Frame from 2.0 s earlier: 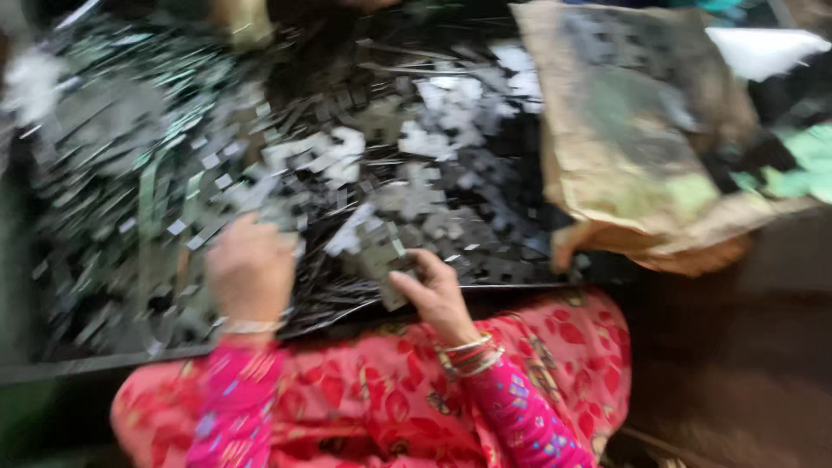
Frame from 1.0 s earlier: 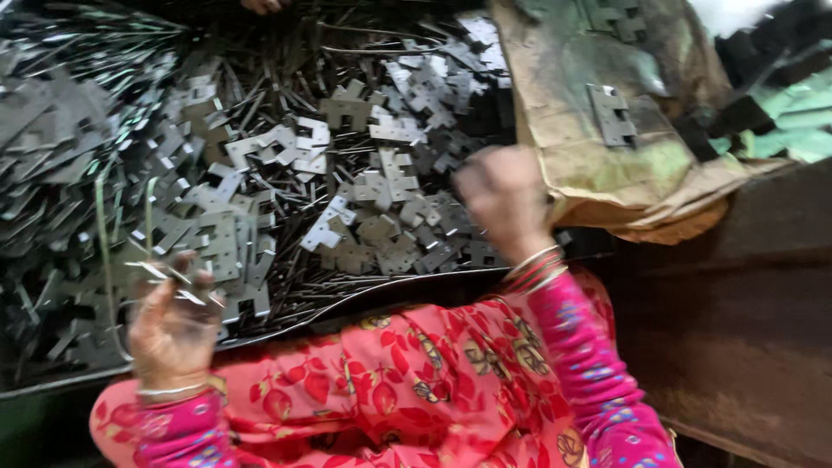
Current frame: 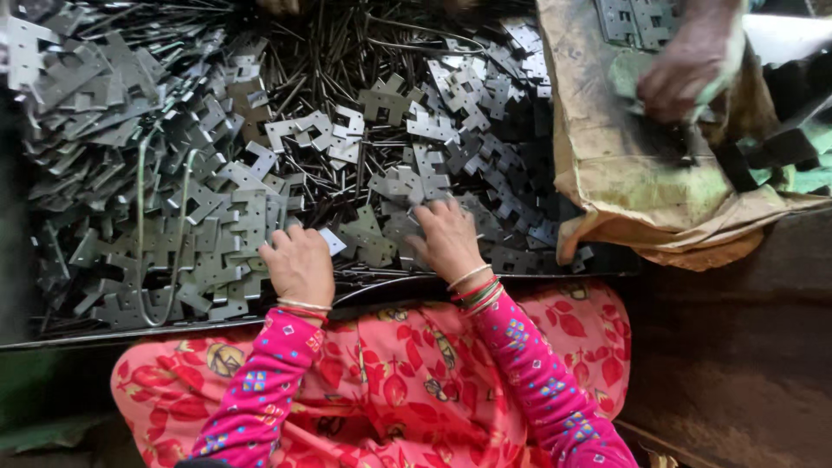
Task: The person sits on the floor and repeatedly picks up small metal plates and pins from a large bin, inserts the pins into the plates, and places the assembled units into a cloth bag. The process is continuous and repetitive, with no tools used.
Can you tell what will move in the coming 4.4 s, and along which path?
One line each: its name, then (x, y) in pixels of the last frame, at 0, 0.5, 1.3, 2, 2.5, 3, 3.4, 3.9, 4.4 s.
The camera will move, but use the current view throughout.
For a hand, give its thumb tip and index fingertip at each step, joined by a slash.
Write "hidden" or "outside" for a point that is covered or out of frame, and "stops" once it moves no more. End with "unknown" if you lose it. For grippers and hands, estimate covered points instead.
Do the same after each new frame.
metal hinge plate: (325, 243) (329, 246) (265, 248) (324, 269) (383, 258) (641, 87) (628, 89) stops
metal hinge plate: hidden (415, 238) (416, 239) (336, 262) (392, 249) (654, 82) (635, 89) stops
metal hinge plate: hidden hidden hidden hidden (249, 212) (222, 223) (232, 229) (293, 233) (340, 226)
left hand: (308, 246)/(306, 245) (313, 249)/(313, 249) (271, 218)/(284, 211) (313, 234)/(346, 226) (276, 231)/(250, 223) (204, 236)/(210, 218) (224, 246)/(231, 213) (307, 234)/(298, 235) (326, 230)/(324, 231)
right hand: (402, 240)/(415, 216) (414, 245)/(428, 222) (426, 234)/(431, 231) (377, 241)/(381, 231) (398, 260)/(396, 247) (635, 99)/(646, 93) (554, 128)/(576, 119) (370, 246)/(381, 230) (411, 239)/(395, 231)

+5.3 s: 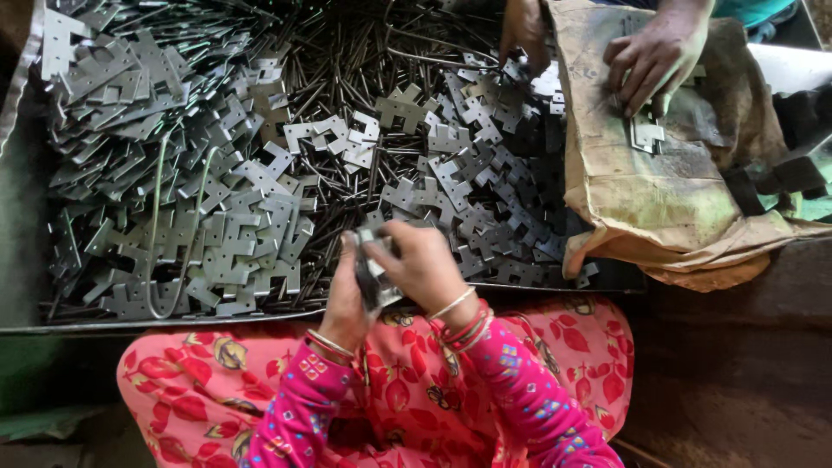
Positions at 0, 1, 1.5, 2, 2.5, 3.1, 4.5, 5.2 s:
metal hinge plate: (370, 269) (396, 263) (655, 128) (637, 127) (637, 127) hidden hidden hidden
metal hinge plate: hidden (269, 219) (254, 248) (259, 255) (294, 239) (325, 225) (379, 246) (651, 132)
metal hinge plate: hidden hidden hidden hidden (413, 236) (426, 247) (392, 239) (661, 132)
left hand: (344, 238)/(379, 237) (271, 238)/(255, 232) (188, 230)/(217, 230) (220, 251)/(231, 244) (290, 216)/(300, 230) (327, 236)/(322, 233) (316, 223)/(310, 224) (297, 230)/(276, 219)
right hand: (374, 241)/(381, 232) (414, 264)/(409, 256) (658, 135)/(669, 130) (448, 213)/(458, 202) (411, 255)/(421, 231) (435, 246)/(441, 222) (404, 250)/(399, 238) (661, 135)/(705, 129)

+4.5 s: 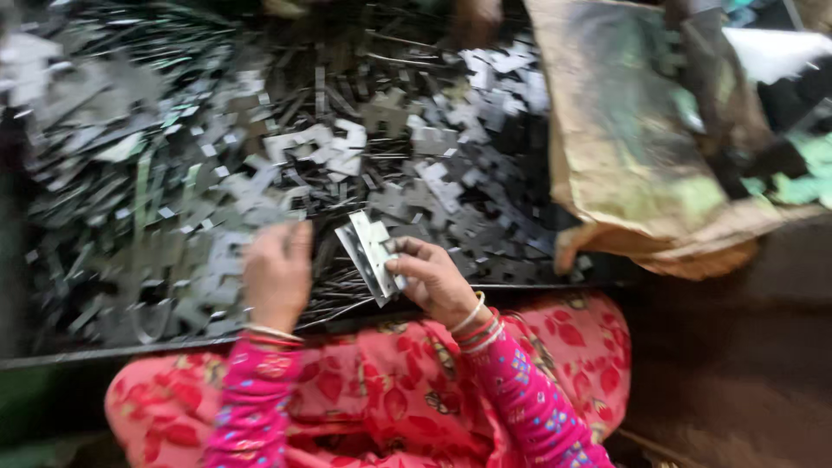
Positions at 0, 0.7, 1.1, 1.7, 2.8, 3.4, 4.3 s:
metal hinge plate: (367, 257) (642, 124) (634, 115) (634, 115) hidden hidden hidden
metal hinge plate: (380, 250) (653, 123) (653, 113) (653, 113) hidden hidden hidden
metal hinge plate: hidden (271, 232) (236, 277) (335, 231) (349, 270) (388, 253) (664, 115)
left hand: (301, 233)/(295, 233) (282, 240)/(260, 230) (205, 250)/(223, 239) (330, 241)/(321, 239) (328, 245)/(358, 236) (300, 241)/(276, 231) (194, 241)/(201, 248)
right hand: (394, 258)/(388, 244) (652, 126)/(696, 118) (388, 233)/(404, 217) (423, 224)/(416, 222) (358, 258)/(364, 234) (398, 265)/(394, 255) (667, 111)/(689, 109)

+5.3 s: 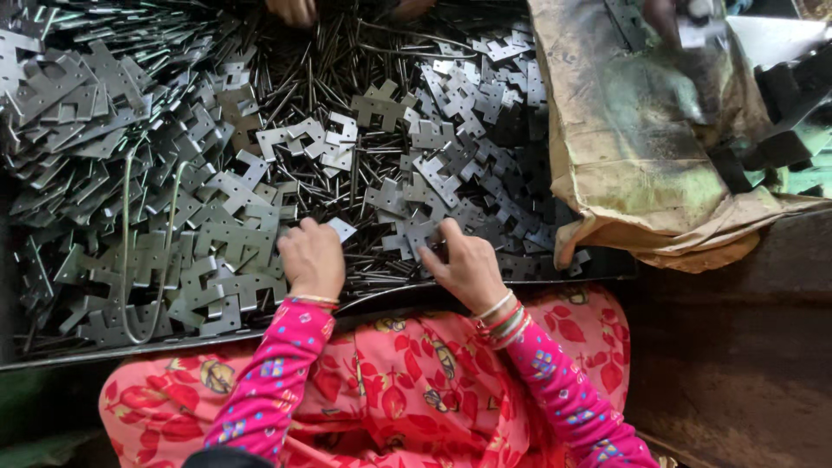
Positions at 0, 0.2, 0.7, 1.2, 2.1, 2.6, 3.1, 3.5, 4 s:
metal hinge plate: (335, 231) (347, 227) (295, 261) (365, 268) (406, 237) (688, 108) (653, 109) (653, 109) hidden
metal hinge plate: (424, 238) (432, 225) (425, 237) (374, 259) (419, 231) (702, 105) (661, 110) (661, 110) hidden
metal hinge plate: hidden hidden hidden hidden (261, 237) (219, 219) (270, 249) (302, 237) (318, 239)
left hand: (322, 235)/(319, 236) (331, 230)/(329, 231) (285, 230)/(301, 223) (335, 237)/(371, 228) (269, 253)/(251, 244) (211, 268)/(205, 224) (274, 288)/(269, 230) (308, 246)/(300, 247) (324, 247)/(323, 244)
right hand: (421, 248)/(441, 237) (439, 237)/(446, 214) (438, 222)/(441, 213) (369, 221)/(377, 208) (422, 243)/(419, 235) (696, 101)/(711, 105) (397, 214)/(408, 188) (412, 202)/(410, 177) (448, 230)/(448, 221)

